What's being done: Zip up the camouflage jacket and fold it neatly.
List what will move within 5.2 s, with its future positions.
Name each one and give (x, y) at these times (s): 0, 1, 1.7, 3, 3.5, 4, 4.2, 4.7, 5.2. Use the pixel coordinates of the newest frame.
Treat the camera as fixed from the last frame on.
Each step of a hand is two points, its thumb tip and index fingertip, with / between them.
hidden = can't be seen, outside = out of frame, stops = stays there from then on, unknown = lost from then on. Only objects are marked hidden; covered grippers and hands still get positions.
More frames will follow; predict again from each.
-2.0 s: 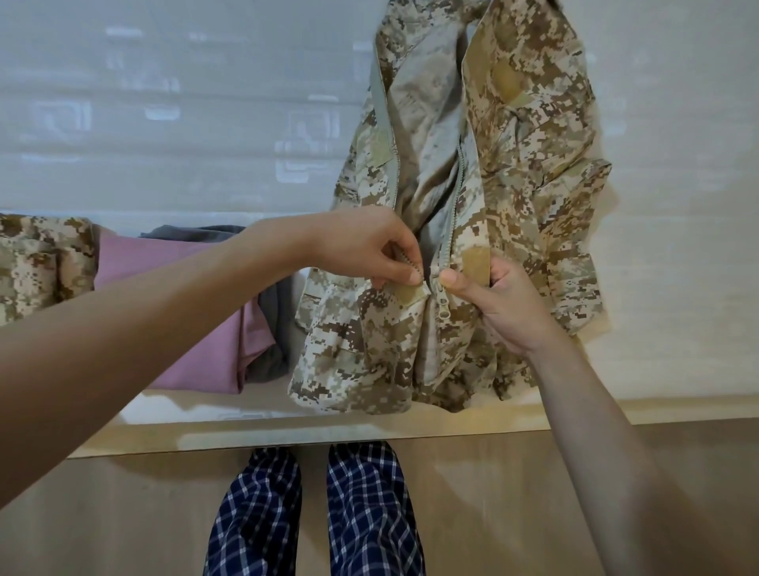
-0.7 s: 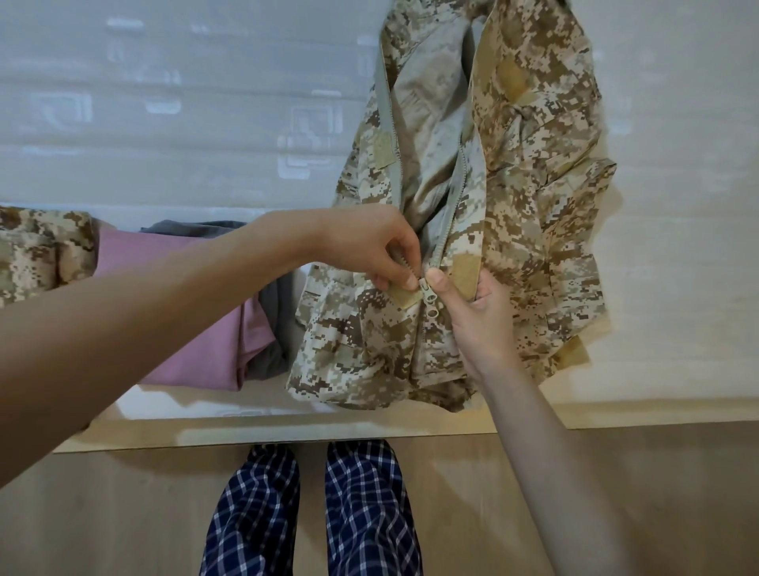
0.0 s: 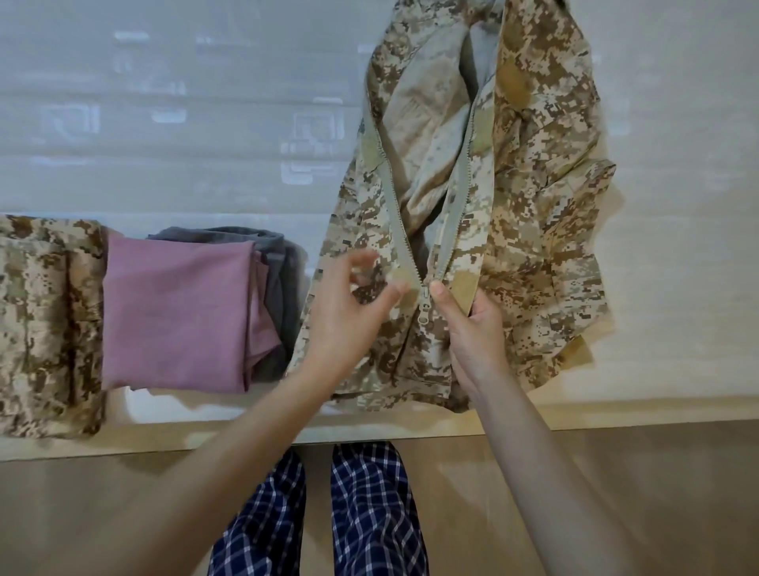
tan camouflage zip jacket: (489, 202) (477, 206) (476, 204) (475, 205) (472, 206) (464, 206) (457, 207) (448, 206) (435, 212)
left hand: (407, 281)/(381, 250) (398, 318)/(396, 315) (412, 309)/(421, 310) (417, 314)/(425, 326) (402, 322)/(406, 333) (398, 323)/(401, 339) (386, 325)/(389, 337) (377, 311)/(372, 324) (333, 329)/(335, 329)
right hand: (431, 282)/(431, 275) (406, 304)/(411, 323) (415, 309)/(407, 322) (422, 303)/(418, 312) (403, 324)/(409, 313) (411, 306)/(410, 305) (396, 314)/(399, 310) (391, 325)/(396, 340) (359, 326)/(362, 336)

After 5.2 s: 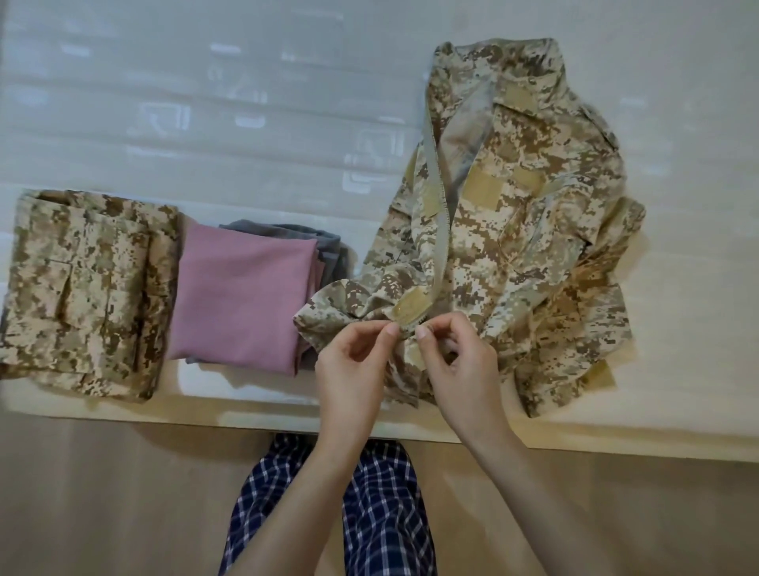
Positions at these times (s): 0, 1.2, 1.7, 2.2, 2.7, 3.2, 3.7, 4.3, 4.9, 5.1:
tan camouflage zip jacket: (498, 232) (494, 236) (496, 236) (491, 236) (485, 236) (487, 238) (489, 241) (491, 242) (487, 251) (485, 255)
left hand: (394, 325)/(396, 325) (406, 332)/(407, 349) (401, 340)/(406, 340) (391, 330)/(402, 352) (385, 338)/(395, 357) (396, 344)/(397, 365) (401, 355)/(406, 366) (413, 349)/(416, 365) (373, 334)/(376, 354) (418, 355)/(404, 368)
right hand: (417, 325)/(419, 333) (417, 333)/(417, 345) (413, 333)/(417, 339) (410, 326)/(413, 334) (403, 332)/(405, 340) (411, 325)/(412, 333) (405, 370)/(417, 374) (412, 369)/(438, 379) (411, 371)/(422, 374) (409, 380)/(414, 377)

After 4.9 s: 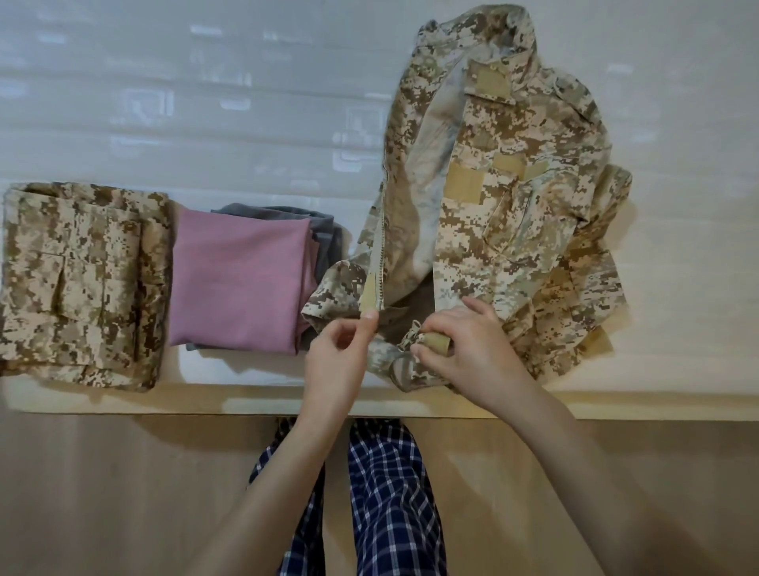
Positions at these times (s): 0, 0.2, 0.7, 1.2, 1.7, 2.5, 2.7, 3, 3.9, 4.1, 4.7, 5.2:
left hand: (370, 306)/(375, 326) (415, 320)/(402, 336) (406, 356)/(403, 363) (409, 361)/(407, 363) (409, 357)/(397, 348) (364, 285)/(380, 294) (378, 293)/(389, 302) (393, 303)/(392, 312) (398, 299)/(397, 321) (398, 310)/(395, 336) (398, 312)/(393, 341) (412, 319)/(400, 349)
right hand: (410, 340)/(421, 342) (409, 349)/(413, 346) (412, 349)/(416, 356) (421, 345)/(416, 345) (411, 348)/(410, 353) (408, 350)/(410, 355) (411, 335)/(406, 340) (408, 335)/(401, 337) (412, 315)/(404, 324) (414, 315)/(407, 321) (419, 299)/(408, 324) (425, 282)/(439, 325)

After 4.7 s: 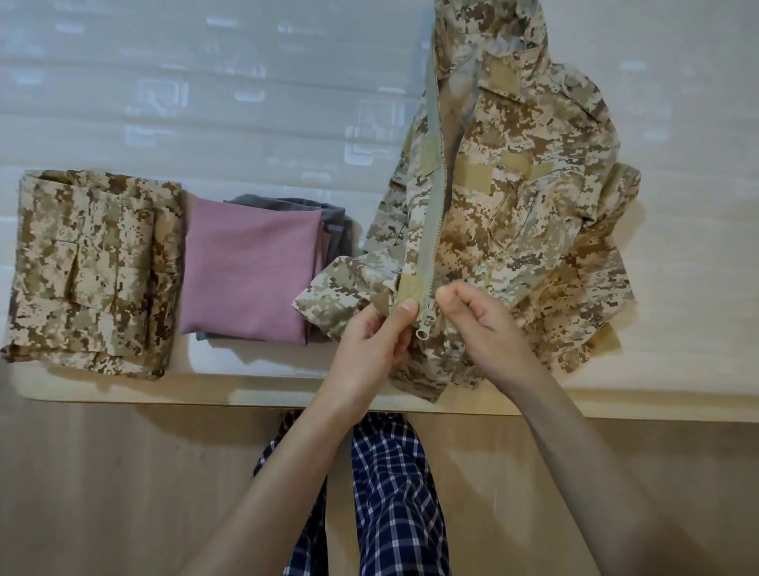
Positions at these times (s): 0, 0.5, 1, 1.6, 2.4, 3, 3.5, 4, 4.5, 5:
tan camouflage zip jacket: (486, 210) (486, 212) (478, 214) (475, 214) (475, 203) (474, 204) (475, 212) (497, 219) (507, 225) (518, 230)
left hand: (413, 301)/(408, 330) (428, 307)/(415, 338) (403, 315)/(407, 323) (380, 319)/(395, 324) (362, 334)/(377, 347) (366, 358)/(376, 369) (380, 374)/(389, 373) (404, 384)/(401, 385) (454, 324)/(455, 319) (478, 269)/(468, 266)
right hand: (435, 288)/(422, 313) (439, 272)/(454, 315) (412, 288)/(424, 321) (396, 322)/(395, 320) (410, 274)/(418, 281) (459, 287)/(456, 267) (450, 300)/(444, 315) (486, 332)/(472, 335) (487, 320)/(469, 320) (444, 346)/(449, 351)

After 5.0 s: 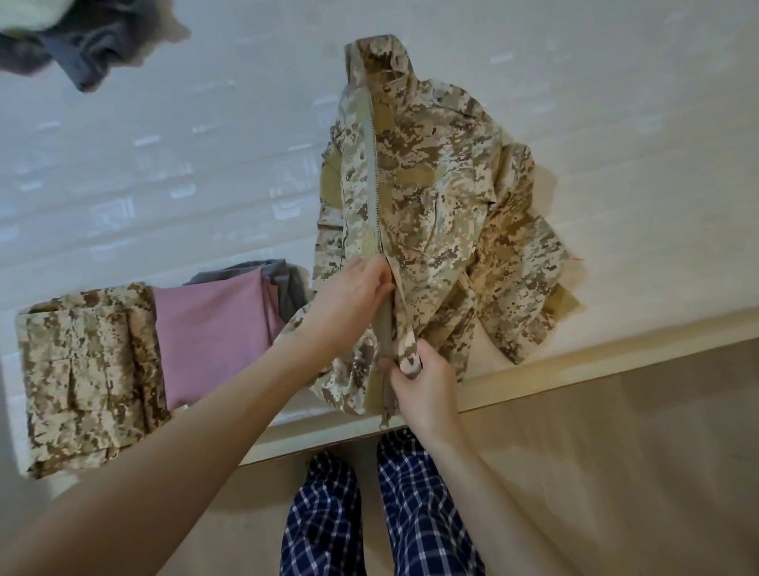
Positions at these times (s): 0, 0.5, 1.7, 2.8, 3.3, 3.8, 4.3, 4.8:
left hand: (390, 279)/(383, 279) (392, 257)/(381, 258) (410, 160)/(395, 162) (371, 145)/(368, 145) (413, 179)/(412, 174) (396, 129)/(399, 129) (406, 156)/(376, 167) (411, 127)/(403, 139)
right hand: (382, 355)/(391, 358) (403, 280)/(403, 299) (429, 191)/(435, 231) (480, 138)/(472, 165) (468, 145)/(456, 167) (402, 201)/(415, 227) (437, 169)/(465, 128) (433, 128)/(424, 130)

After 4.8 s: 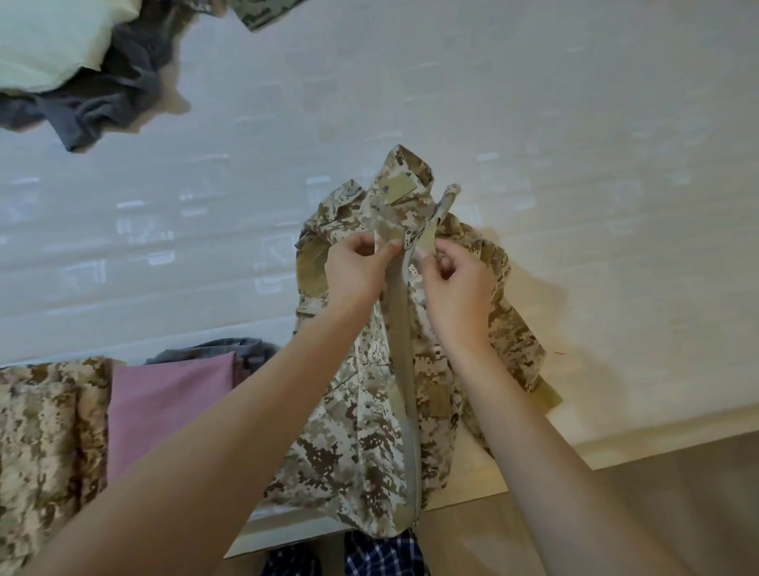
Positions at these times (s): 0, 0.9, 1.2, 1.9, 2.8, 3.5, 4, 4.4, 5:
tan camouflage zip jacket: (401, 338) (388, 341) (390, 333) (404, 336) (396, 332) (400, 335) (398, 344) (397, 364) (396, 386)
left hand: (400, 236)/(392, 248) (397, 236)/(387, 254) (369, 215)/(364, 233) (398, 315)/(388, 306) (398, 375)/(397, 359) (389, 338)/(399, 359) (364, 510)/(338, 525) (378, 558)/(376, 564) (391, 573)/outside
right hand: (422, 244)/(413, 243) (391, 269)/(382, 249) (373, 367)/(389, 344) (452, 368)/(442, 376) (410, 373)/(413, 354) (397, 435)/(399, 416) (420, 502)/(428, 507) (430, 569)/(436, 554) outside/(393, 555)

